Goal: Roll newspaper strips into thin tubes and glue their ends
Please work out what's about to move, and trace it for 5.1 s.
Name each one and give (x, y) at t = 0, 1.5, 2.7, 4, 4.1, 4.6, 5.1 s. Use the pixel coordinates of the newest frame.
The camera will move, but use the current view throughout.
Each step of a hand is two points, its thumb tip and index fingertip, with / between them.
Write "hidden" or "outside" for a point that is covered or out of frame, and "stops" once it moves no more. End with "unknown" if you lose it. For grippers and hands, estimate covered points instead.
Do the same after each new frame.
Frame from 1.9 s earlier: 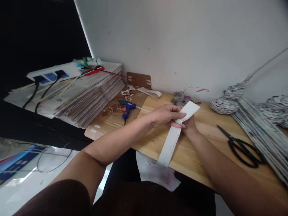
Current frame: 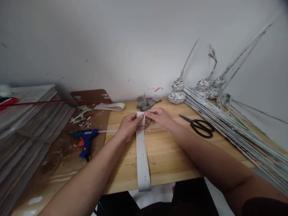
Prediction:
white newspaper strip: (142, 151) (139, 152) (136, 152) (138, 152) (139, 151) (142, 148) (140, 147)
right hand: (144, 113)/(143, 117) (144, 112)/(145, 118) (144, 114)/(145, 118) (146, 113)/(145, 114) (146, 114)/(144, 113) (142, 106)/(145, 109) (146, 109)/(145, 112)

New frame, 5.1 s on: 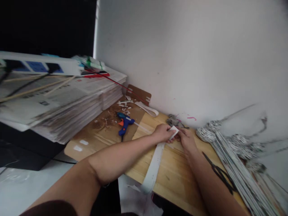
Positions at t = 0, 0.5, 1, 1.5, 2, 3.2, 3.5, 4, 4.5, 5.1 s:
white newspaper strip: (157, 156) (158, 158) (159, 158) (160, 158) (160, 158) (163, 160) (163, 160) (162, 160) (162, 160) (164, 160)
left hand: (176, 131)/(175, 134) (179, 134)/(176, 137) (179, 135)/(176, 137) (180, 136)/(176, 139) (179, 136)/(176, 140) (182, 137)/(178, 140) (181, 138)/(177, 141) (182, 138)/(177, 142) (182, 138)/(177, 143) (183, 141)/(178, 143)
right hand: (178, 129)/(174, 130) (180, 137)/(175, 136) (182, 134)/(180, 139) (181, 137)/(175, 137) (180, 136)/(175, 138) (183, 137)/(178, 138) (182, 137)/(177, 138) (181, 137)/(177, 138) (180, 136)/(177, 138) (182, 135)/(180, 139)

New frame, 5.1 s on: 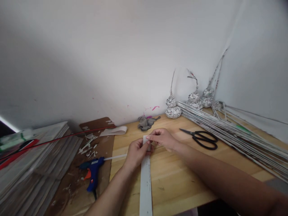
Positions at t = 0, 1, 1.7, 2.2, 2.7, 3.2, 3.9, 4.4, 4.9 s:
white newspaper strip: (146, 175) (145, 177) (146, 178) (147, 179) (146, 178) (148, 178) (151, 179) (151, 177) (151, 177)
left hand: (152, 140)/(152, 143) (150, 140)/(152, 141) (150, 139)/(152, 142) (154, 144)/(155, 145) (152, 142)/(152, 144) (153, 142)/(156, 146) (156, 145)/(158, 148) (158, 147)/(159, 149) (158, 148)/(160, 150)

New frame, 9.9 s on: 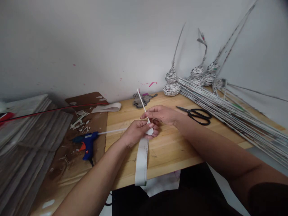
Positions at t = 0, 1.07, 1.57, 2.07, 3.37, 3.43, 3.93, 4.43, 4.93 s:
white newspaper strip: (144, 143) (143, 143) (143, 143) (144, 143) (150, 134) (150, 133) (148, 131) (147, 130) (148, 132)
right hand: (144, 114)/(145, 118) (145, 114)/(146, 117) (144, 113)/(147, 117) (145, 114)/(148, 117) (144, 116)/(147, 119) (143, 116)/(147, 118) (136, 106)/(138, 100) (140, 101)/(138, 103) (142, 110)/(142, 114)

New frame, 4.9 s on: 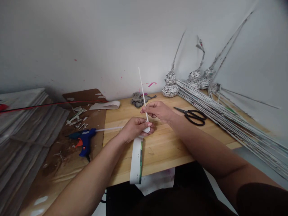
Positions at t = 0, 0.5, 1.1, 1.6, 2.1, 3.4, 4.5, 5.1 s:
right hand: (142, 108)/(142, 112) (144, 107)/(144, 111) (142, 109)/(145, 113) (142, 107)/(145, 110) (143, 109)/(147, 112) (145, 107)/(149, 110) (144, 110)/(145, 114) (145, 111)/(145, 114)

